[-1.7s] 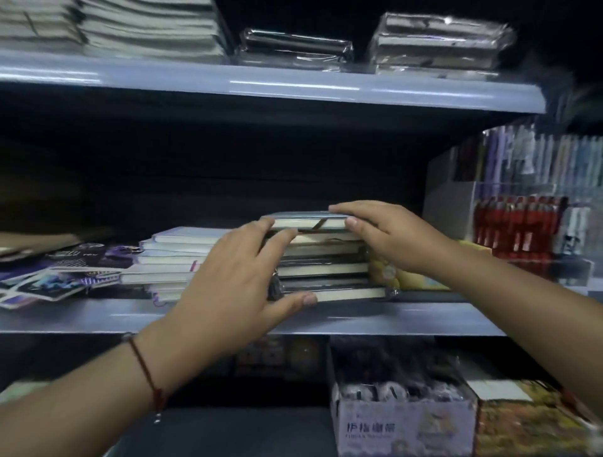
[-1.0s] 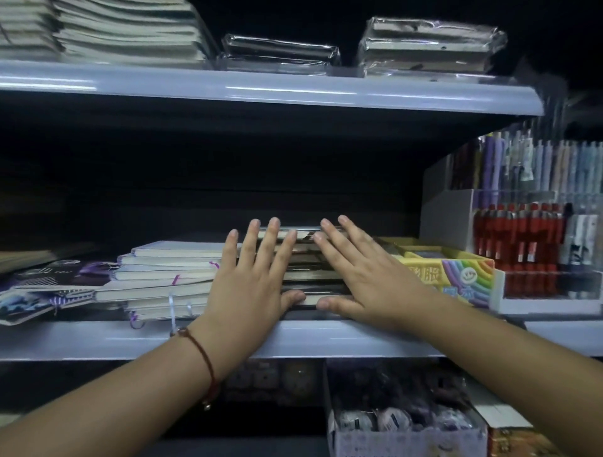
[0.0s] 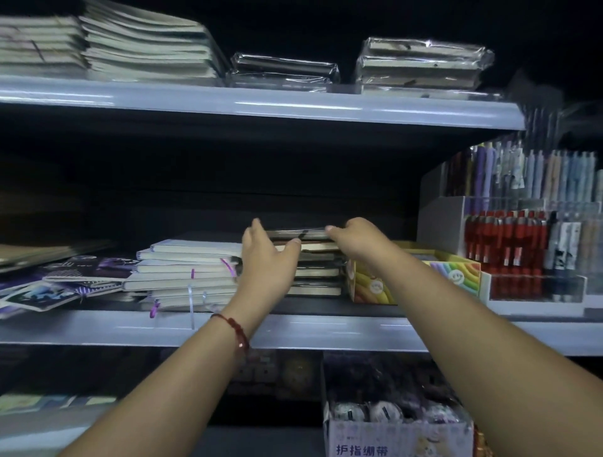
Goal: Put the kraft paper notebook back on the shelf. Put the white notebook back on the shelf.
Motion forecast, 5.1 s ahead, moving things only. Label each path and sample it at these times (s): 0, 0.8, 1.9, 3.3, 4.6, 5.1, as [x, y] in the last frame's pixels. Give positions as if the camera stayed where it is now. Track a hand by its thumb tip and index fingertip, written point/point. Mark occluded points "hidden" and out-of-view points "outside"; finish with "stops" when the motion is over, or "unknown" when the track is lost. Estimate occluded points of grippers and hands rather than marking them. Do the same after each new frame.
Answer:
stack of white notebooks with ribbon bookmarks: [188, 273] [188, 273] [188, 273] [188, 273] [190, 265] [194, 242]
left hand: [295, 234]/[258, 212] [274, 228]/[255, 233] [257, 230]/[261, 238] [187, 297]/[142, 231] [185, 275]/[157, 230] [180, 241]/[172, 251]
right hand: [327, 224]/[340, 231] [325, 235]/[325, 242] [331, 246]/[342, 240] [230, 293]/[252, 269] [198, 282]/[244, 244] [203, 250]/[208, 246]

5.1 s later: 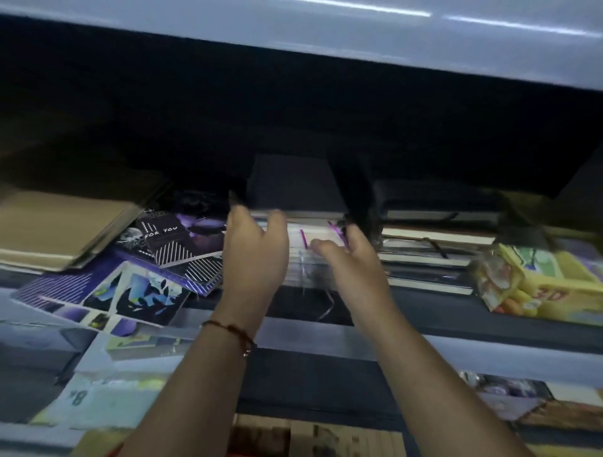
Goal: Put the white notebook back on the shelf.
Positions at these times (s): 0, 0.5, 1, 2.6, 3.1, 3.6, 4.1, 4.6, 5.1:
stack of white notebooks with ribbon bookmarks: [300, 224] [306, 224] [304, 219] [304, 217] [305, 215] [307, 213] [300, 211] [310, 214] [317, 213]
left hand: [276, 212]/[260, 217] [261, 201]/[265, 205] [260, 223]/[259, 206] [259, 213]/[255, 214] [253, 226]/[256, 250] [262, 237]/[262, 249] [296, 222]/[242, 204] [299, 243]/[273, 210] [306, 249]/[269, 203]
right hand: [313, 237]/[318, 230] [307, 261]/[323, 228] [330, 266]/[348, 227] [334, 250]/[362, 227] [326, 236]/[329, 234] [340, 229]/[343, 234] [318, 240]/[332, 219] [314, 244]/[354, 212] [317, 249]/[366, 209]

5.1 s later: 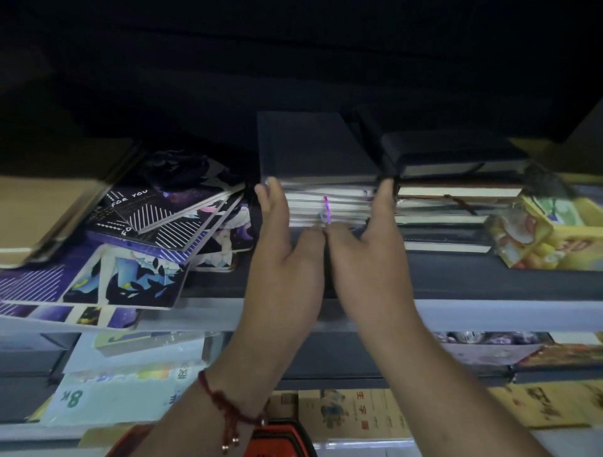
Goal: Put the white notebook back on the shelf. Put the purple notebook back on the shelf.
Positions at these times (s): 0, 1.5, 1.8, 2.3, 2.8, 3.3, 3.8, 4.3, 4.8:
stack of white notebooks with ribbon bookmarks: [320, 176] [322, 176] [325, 176] [332, 180] stops
stack of purple illustrated notebooks: [137, 236] [137, 236] [137, 236] [137, 236] [157, 226] [134, 223] [157, 230] [157, 223] [161, 231]
left hand: [316, 218]/[266, 167] [296, 196]/[258, 167] [295, 209]/[256, 159] [77, 369]/[74, 292] [108, 323]/[111, 290] [63, 284]/[65, 239] [88, 264]/[83, 247] [96, 278]/[95, 226] [125, 311]/[88, 215]
right hand: [327, 217]/[379, 166] [332, 200]/[357, 206] [323, 213]/[367, 172] [143, 254]/[185, 210] [171, 245]/[222, 212] [130, 244]/[167, 206] [193, 189]/[210, 207] [192, 199]/[199, 192] [187, 246]/[208, 243]

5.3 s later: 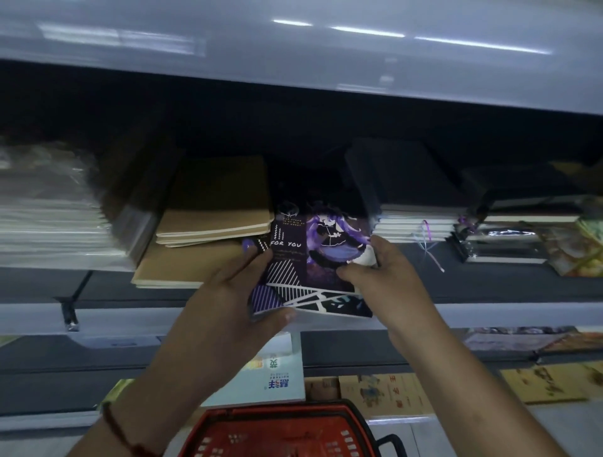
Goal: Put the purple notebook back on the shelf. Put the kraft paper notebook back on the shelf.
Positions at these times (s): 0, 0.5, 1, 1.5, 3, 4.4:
stack of purple illustrated notebooks: [316, 253] [305, 252] [297, 262] [305, 260] [306, 233] [305, 228]
stack of thin kraft paper notebooks: [209, 219] [198, 211] [212, 243] [196, 314] stops
left hand: [298, 305]/[277, 244] [254, 250]/[271, 223] [224, 243]/[247, 215] [319, 316]/[282, 255] [288, 269]/[263, 211] [303, 278]/[264, 200]
right hand: [343, 271]/[342, 248] [277, 325]/[286, 261] [297, 310]/[290, 248] [307, 296]/[303, 252] [322, 269]/[349, 233] [315, 261]/[341, 215]

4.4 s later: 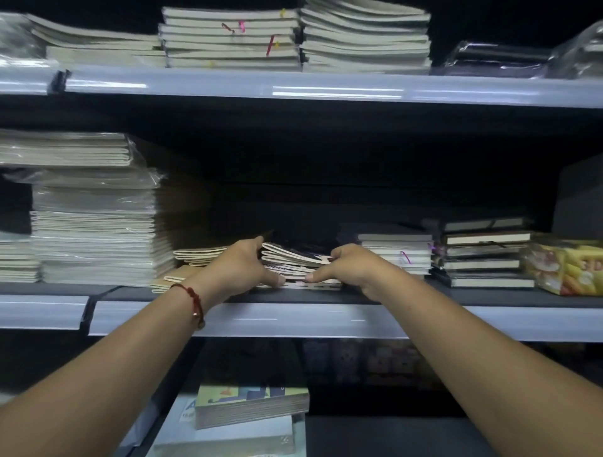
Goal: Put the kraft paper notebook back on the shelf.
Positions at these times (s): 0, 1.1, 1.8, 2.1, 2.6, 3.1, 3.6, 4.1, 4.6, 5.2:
stack of purple illustrated notebooks: [300, 266] [304, 261] [313, 261] [313, 259] [314, 260] [300, 261] [301, 261] [307, 261] stops
left hand: [294, 287]/[266, 240] [264, 276]/[294, 272] [294, 268]/[290, 267] [305, 275]/[304, 275] [287, 250]/[288, 242] [273, 258]/[282, 255] [278, 234]/[286, 256] [279, 231]/[280, 245] [282, 232]/[277, 243] [284, 225]/[298, 240]
right hand: [306, 278]/[329, 256] [311, 282]/[308, 286] [317, 274]/[312, 278] [311, 277]/[309, 281] [350, 256]/[342, 251] [336, 262]/[328, 262] [330, 247]/[331, 255] [329, 239]/[337, 246] [328, 239]/[336, 243] [326, 233]/[335, 239]

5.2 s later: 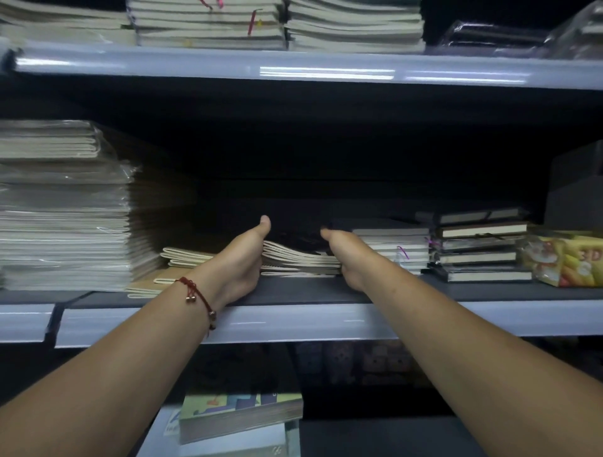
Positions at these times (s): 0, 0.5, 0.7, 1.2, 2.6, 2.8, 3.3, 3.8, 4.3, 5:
stack of thin kraft paper notebooks: [180, 267] [180, 267] [180, 267] [216, 273] [209, 264] [210, 264] [212, 265] [205, 266] [205, 266] [161, 198]
left hand: [272, 220]/[287, 236] [272, 260]/[259, 247] [271, 265]/[251, 260] [244, 263]/[239, 260] [185, 252]/[182, 237] [186, 255]/[188, 235] [209, 272]/[192, 253] [189, 262]/[195, 263] [192, 266]/[192, 267] outside
right hand: [317, 228]/[327, 234] [325, 262]/[328, 253] [321, 266]/[329, 252] [297, 256]/[308, 241] [229, 243]/[238, 248] [232, 223]/[246, 243] [215, 216]/[238, 236] [223, 233]/[218, 262] [221, 267]/[222, 272] [59, 247]/[61, 247]

